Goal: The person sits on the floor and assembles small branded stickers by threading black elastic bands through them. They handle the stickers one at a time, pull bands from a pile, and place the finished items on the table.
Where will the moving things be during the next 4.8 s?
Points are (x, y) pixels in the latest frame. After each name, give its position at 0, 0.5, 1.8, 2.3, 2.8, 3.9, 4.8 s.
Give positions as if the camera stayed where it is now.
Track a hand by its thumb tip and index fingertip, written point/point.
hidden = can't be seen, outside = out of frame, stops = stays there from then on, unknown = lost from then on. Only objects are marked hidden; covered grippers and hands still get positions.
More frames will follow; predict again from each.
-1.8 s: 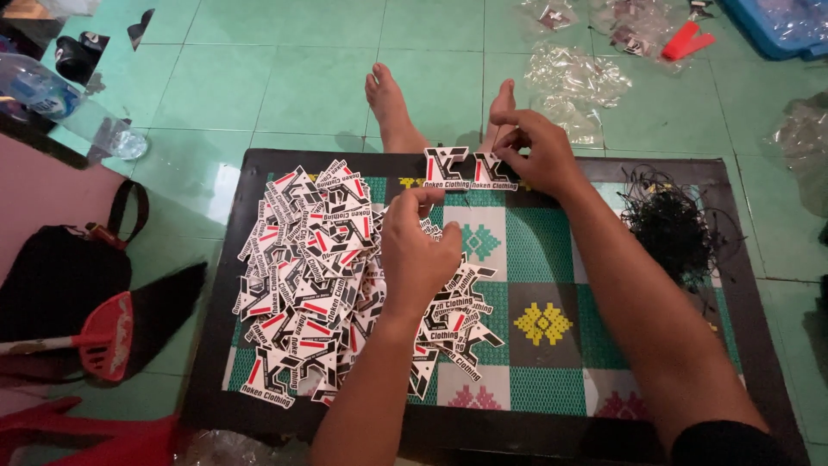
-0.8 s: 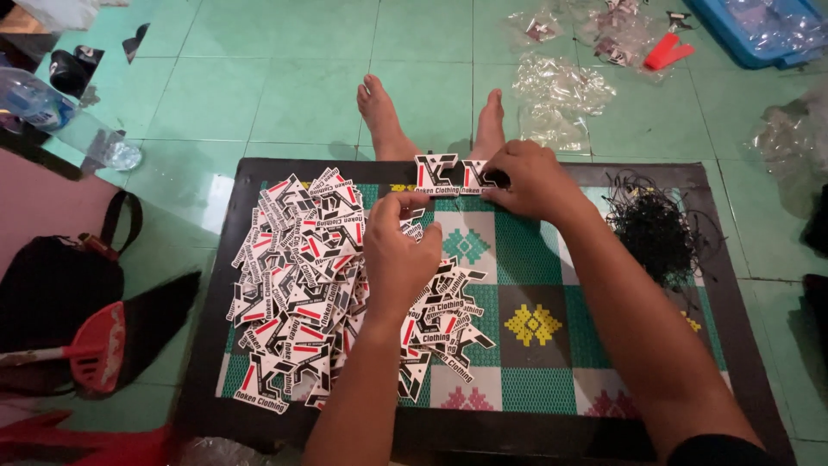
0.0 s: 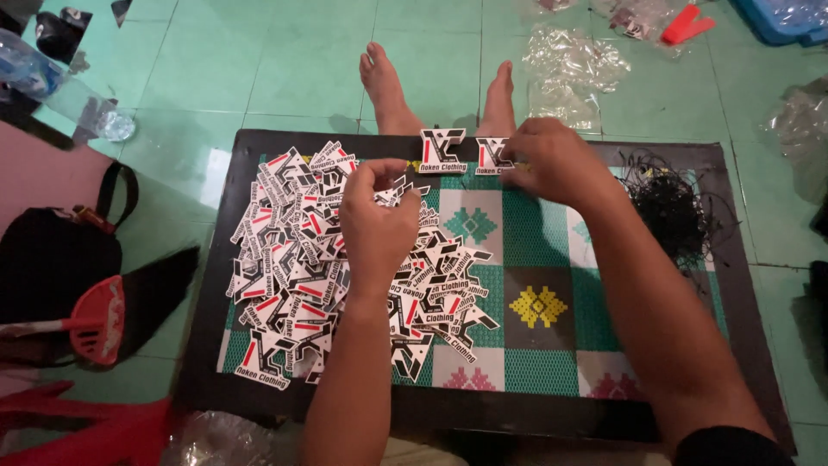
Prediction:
white, black and red logo sticker: hidden (450, 254) (521, 251) (536, 255) (542, 249) (545, 252) (540, 264)
thin black elastic band: hidden hidden (665, 197) (719, 169) (574, 229) (556, 243) (559, 244)
left hand: (409, 196)/(401, 170) (432, 197)/(427, 179) (521, 254)/(527, 238) (541, 248)/(541, 256) (542, 250)/(544, 235) (549, 257)/(559, 225) (557, 274)/(579, 224)
right hand: (497, 179)/(504, 158) (460, 245)/(457, 236) (646, 195)/(651, 187) (767, 153)/(768, 156) (585, 230)/(588, 222) (565, 238)/(566, 239) (554, 248)/(559, 209)

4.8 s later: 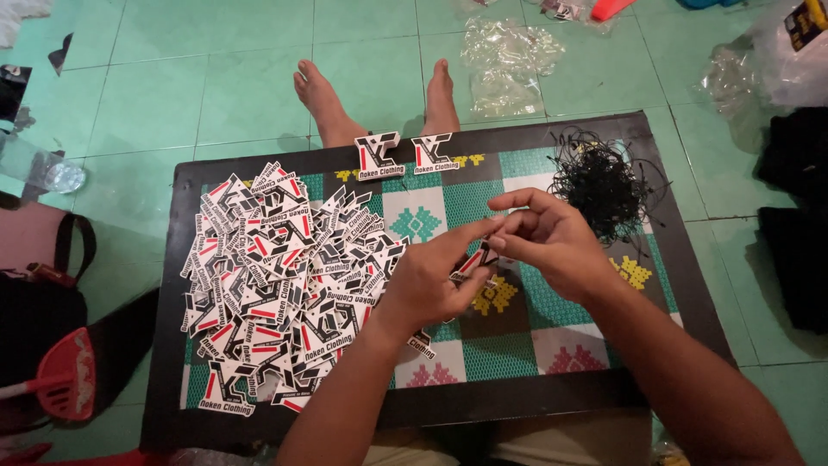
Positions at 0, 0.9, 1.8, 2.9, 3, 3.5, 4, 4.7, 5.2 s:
white, black and red logo sticker: (476, 260) (471, 253) (469, 254) (469, 250) (468, 250) (469, 252) (464, 191) (442, 158) (437, 155)
left hand: (492, 268)/(500, 218) (471, 249)/(472, 222) (478, 247)/(483, 225) (475, 240)/(479, 224) (478, 241)/(482, 224) (476, 240)/(482, 225) (421, 212)/(400, 186) (408, 210)/(379, 185) (411, 213)/(382, 185)
right hand: (489, 242)/(491, 203) (526, 189)/(539, 170) (505, 227)/(471, 214) (494, 235)/(491, 235) (496, 231)/(495, 229) (497, 246)/(491, 237) (481, 186)/(483, 173) (444, 142)/(445, 130) (444, 139)/(448, 131)

